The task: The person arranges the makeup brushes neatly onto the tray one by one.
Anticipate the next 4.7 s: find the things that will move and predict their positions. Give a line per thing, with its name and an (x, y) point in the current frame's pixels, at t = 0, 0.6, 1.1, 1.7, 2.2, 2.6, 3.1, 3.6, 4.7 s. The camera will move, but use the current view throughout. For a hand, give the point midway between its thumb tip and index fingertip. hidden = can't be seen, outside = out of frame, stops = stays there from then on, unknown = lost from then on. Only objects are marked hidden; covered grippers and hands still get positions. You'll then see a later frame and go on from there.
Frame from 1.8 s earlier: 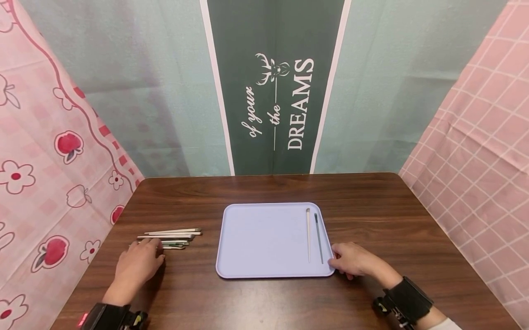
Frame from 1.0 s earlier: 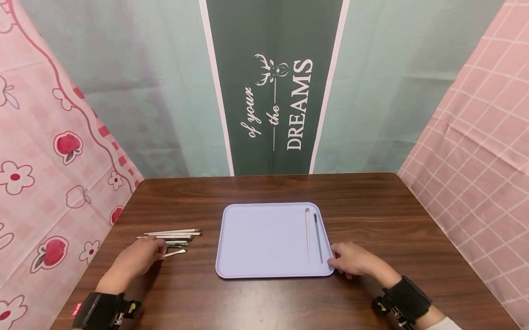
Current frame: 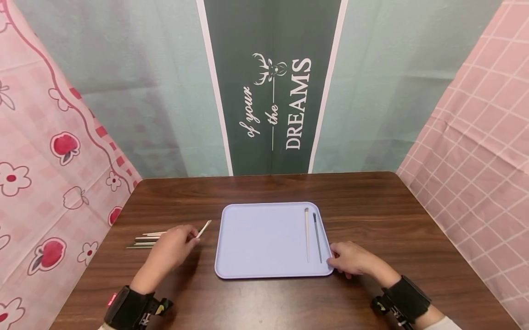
small white makeup brush: (196, 239) (219, 242) (237, 238) (254, 237) (267, 237) (275, 239) (285, 238) (290, 237) (297, 236)
left hand: (199, 242) (224, 238) (240, 234) (258, 233) (272, 234) (281, 233) (290, 232) (296, 231) (301, 228)

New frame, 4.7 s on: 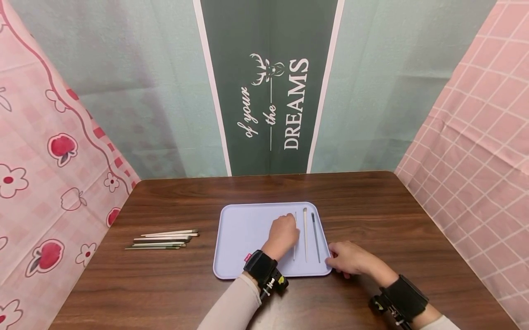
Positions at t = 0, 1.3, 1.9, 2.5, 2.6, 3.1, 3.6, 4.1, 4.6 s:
left hand: (299, 228) (300, 228) (288, 229) (269, 235) (264, 235) (243, 237) (219, 240) (195, 248) (177, 253)

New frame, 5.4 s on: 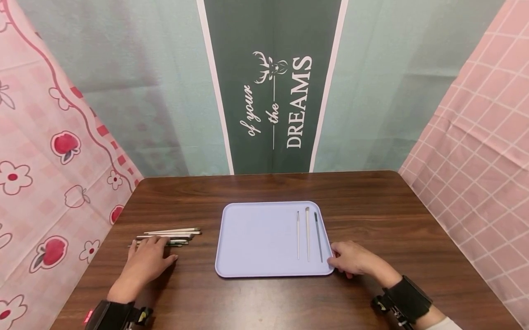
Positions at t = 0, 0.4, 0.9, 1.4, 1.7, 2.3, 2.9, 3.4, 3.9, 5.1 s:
green makeup brush: (155, 246) (155, 246) (156, 246) (157, 248) (163, 252) (178, 242) (196, 253) (218, 249) (240, 246) (275, 238)
left hand: (173, 251) (173, 251) (169, 253) (168, 253) (169, 254) (183, 242) (202, 241) (221, 237) (244, 235) (279, 230)

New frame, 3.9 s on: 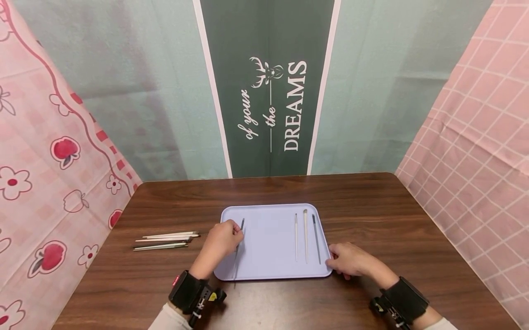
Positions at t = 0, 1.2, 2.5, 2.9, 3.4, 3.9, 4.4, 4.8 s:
green makeup brush: (238, 247) (273, 239) (287, 239) stops
left hand: (242, 237) (277, 232) (292, 229) (293, 229) (293, 230) (287, 225) (275, 230) (260, 235)

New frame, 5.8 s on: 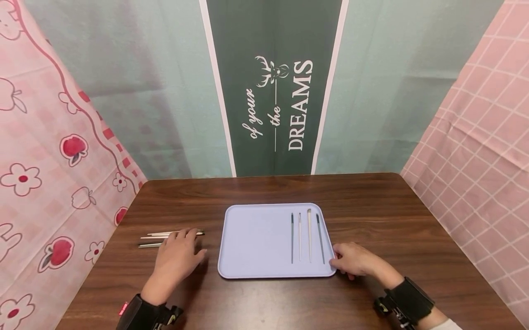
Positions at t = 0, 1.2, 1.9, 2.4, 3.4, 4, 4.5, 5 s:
green pointed makeup brush: (160, 245) (160, 245) (160, 245) (167, 245) (183, 242) (204, 241) (222, 240) (238, 237)
left hand: (203, 244) (176, 252) (174, 252) (173, 252) (185, 246) (205, 242) (224, 239) (240, 238)

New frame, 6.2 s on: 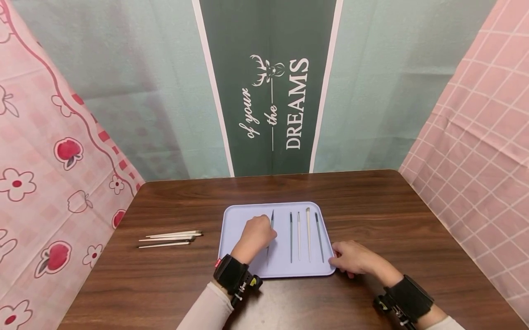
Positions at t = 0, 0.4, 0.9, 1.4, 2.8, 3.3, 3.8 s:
green pointed makeup brush: (270, 236) (275, 237) (280, 237) stops
left hand: (275, 235) (280, 233) (285, 235) (286, 235) (263, 234) (225, 242) (193, 248)

